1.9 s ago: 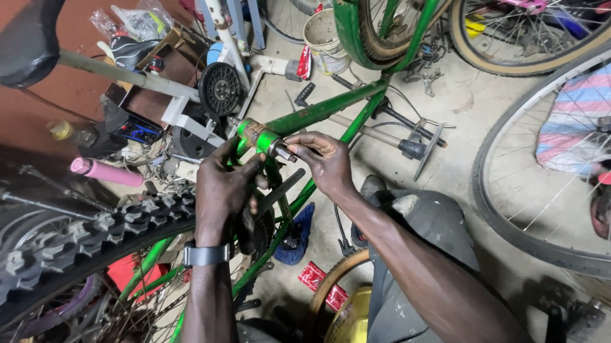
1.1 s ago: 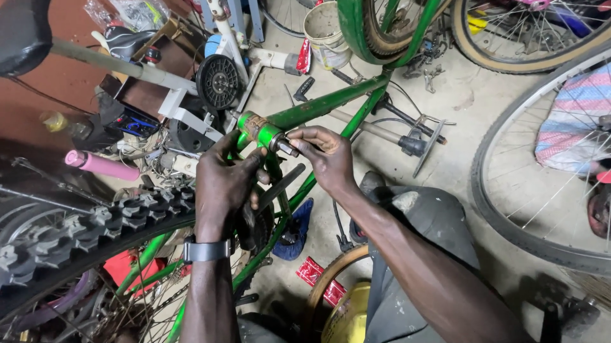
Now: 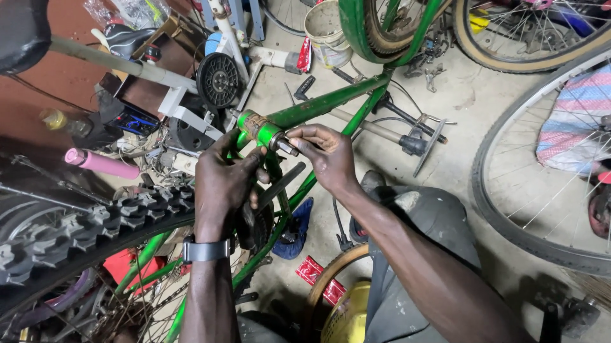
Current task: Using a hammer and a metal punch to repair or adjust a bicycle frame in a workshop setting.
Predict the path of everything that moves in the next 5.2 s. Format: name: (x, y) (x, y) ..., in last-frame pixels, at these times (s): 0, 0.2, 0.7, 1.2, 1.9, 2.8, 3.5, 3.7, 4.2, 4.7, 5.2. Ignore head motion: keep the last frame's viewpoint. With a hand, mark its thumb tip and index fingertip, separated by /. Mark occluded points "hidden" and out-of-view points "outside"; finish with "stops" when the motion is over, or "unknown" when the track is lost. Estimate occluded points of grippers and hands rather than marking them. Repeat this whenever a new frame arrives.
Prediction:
claw hammer with grey metal handle: hidden hidden hidden hidden hidden hidden (314, 313) (369, 260) hidden hidden hidden
dark metal punch: (282, 184) (281, 184) (278, 187) (282, 187) hidden hidden (225, 278) (230, 266) (200, 303) (170, 342) outside
thin pale metal pick: (297, 137) (296, 137) (293, 157) (320, 164) (315, 141) hidden hidden hidden hidden hidden hidden
left hand: (258, 152)/(240, 136) (257, 152)/(239, 136) (256, 151)/(236, 136) (259, 154)/(237, 141) (266, 153)/(243, 130) (313, 273)/(300, 245) (240, 286)/(268, 293) (249, 281)/(279, 283) (302, 290)/(302, 279) outside/(143, 342) outside
right hand: (291, 141)/(289, 131) (292, 140)/(289, 131) (285, 155)/(283, 146) (310, 137)/(305, 128) (314, 150)/(308, 137) (314, 227)/(313, 215) (317, 296)/(312, 296) (364, 254)/(348, 246) (325, 242)/(322, 221) outside (223, 281)/(217, 276)

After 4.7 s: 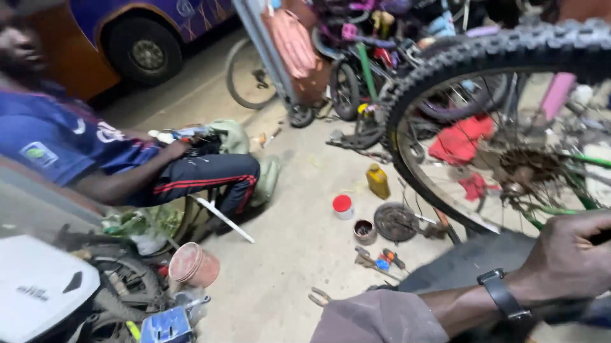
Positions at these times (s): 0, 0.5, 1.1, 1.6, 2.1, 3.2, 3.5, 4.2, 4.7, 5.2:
dark metal punch: (581, 253) (527, 233) (537, 215) (558, 220) hidden outside outside outside outside hidden
left hand: outside (530, 229)/(546, 230) (529, 222)/(537, 219) (556, 225)/(564, 226) (595, 240)/(606, 232) outside outside outside outside outside
right hand: (435, 241)/(436, 229) (500, 254)/(497, 245) (517, 188)/(508, 185) (505, 141)/(491, 145) (558, 118)/(538, 123) outside outside outside outside outside

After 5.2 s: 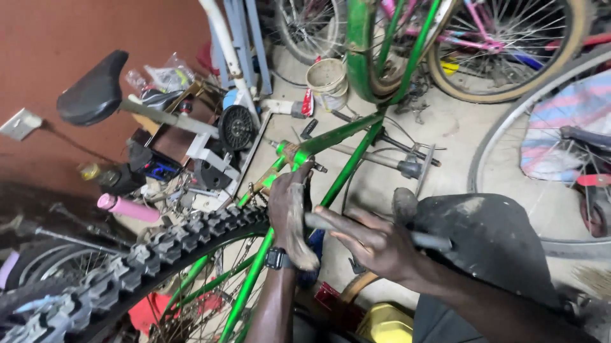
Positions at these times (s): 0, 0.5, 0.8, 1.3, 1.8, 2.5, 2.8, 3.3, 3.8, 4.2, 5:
claw hammer with grey metal handle: (348, 230) (352, 233) (358, 223) (377, 241) (383, 243) (377, 247) (375, 238) (371, 231) (372, 237) (357, 213) (348, 200)
left hand: (312, 189)/(310, 165) (312, 181)/(314, 163) (321, 191)/(319, 161) (314, 172)/(314, 160) (317, 180)/(324, 159) (320, 178)/(321, 154) (322, 178)/(321, 157) (318, 180)/(321, 157) (318, 174)/(317, 154) (317, 175)/(314, 153) (322, 166)/(315, 157)
right hand: (336, 237)/(321, 211) (343, 238)/(323, 215) (335, 230)/(323, 215) (363, 254)/(344, 220) (371, 255)/(353, 220) (371, 264)/(355, 229) (373, 256)/(359, 220) (374, 249)/(358, 216) (369, 256)/(364, 218) (364, 224)/(346, 194) (345, 209)/(330, 180)

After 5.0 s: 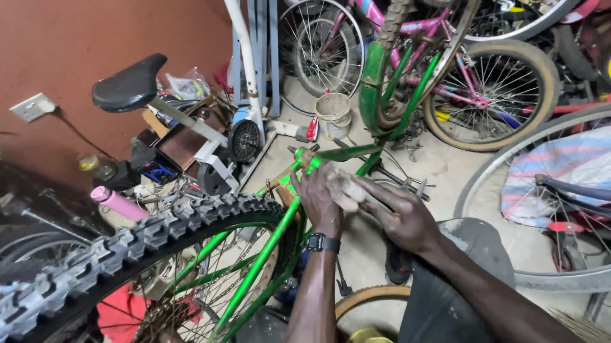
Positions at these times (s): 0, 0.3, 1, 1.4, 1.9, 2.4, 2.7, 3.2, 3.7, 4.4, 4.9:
claw hammer with grey metal handle: (368, 198) (366, 191) (381, 187) (391, 161) (383, 179) (392, 181) (381, 213) (372, 233) (368, 240) (366, 245) (362, 234)
dark metal punch: hidden hidden (332, 169) (329, 171) (325, 173) (327, 191) (328, 193) (329, 194) hidden hidden hidden
left hand: (336, 175)/(330, 166) (333, 173)/(332, 165) (331, 172)/(329, 166) (318, 165)/(318, 164) (322, 174)/(324, 166) (326, 197)/(333, 177) (328, 192)/(332, 178) (329, 191)/(331, 175) (331, 194)/(334, 172) stops
right hand: (363, 207)/(354, 179) (367, 200)/(360, 178) (368, 197)/(368, 186) (376, 170)/(378, 169) (376, 187)/(376, 182) (386, 186)/(386, 187) (366, 217)/(372, 201) (359, 238)/(358, 216) (363, 241)/(359, 225) (359, 242)/(353, 230) (361, 238)/(354, 220)

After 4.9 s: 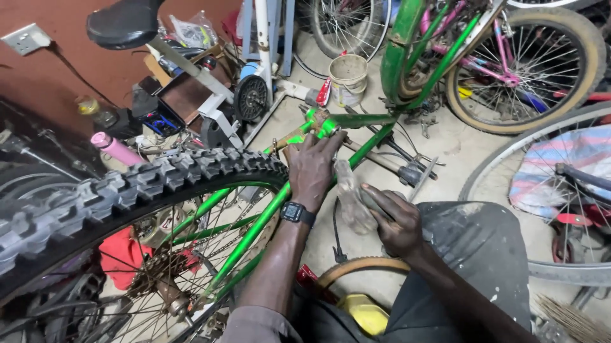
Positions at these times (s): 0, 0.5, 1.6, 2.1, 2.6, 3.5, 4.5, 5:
claw hammer with grey metal handle: (368, 201) (391, 192) (374, 209) (370, 212) (369, 203) (320, 224) (302, 231) (298, 231)
dark metal punch: hidden (321, 152) (333, 168) (322, 169) (310, 170) hidden (340, 151) (337, 147)
left hand: (342, 154)/(344, 137) (327, 143)/(334, 131) (337, 152)/(339, 135) (338, 152)/(339, 135) (320, 157)/(323, 141) (328, 196)/(298, 172) (307, 186)/(293, 156) (306, 186)/(293, 155)
right hand: (366, 205)/(361, 185) (387, 204)/(391, 201) (360, 213)/(358, 193) (358, 214)/(353, 198) (359, 211)/(361, 187) (378, 146)/(370, 148) (332, 144)/(323, 143) (336, 144)/(323, 139)

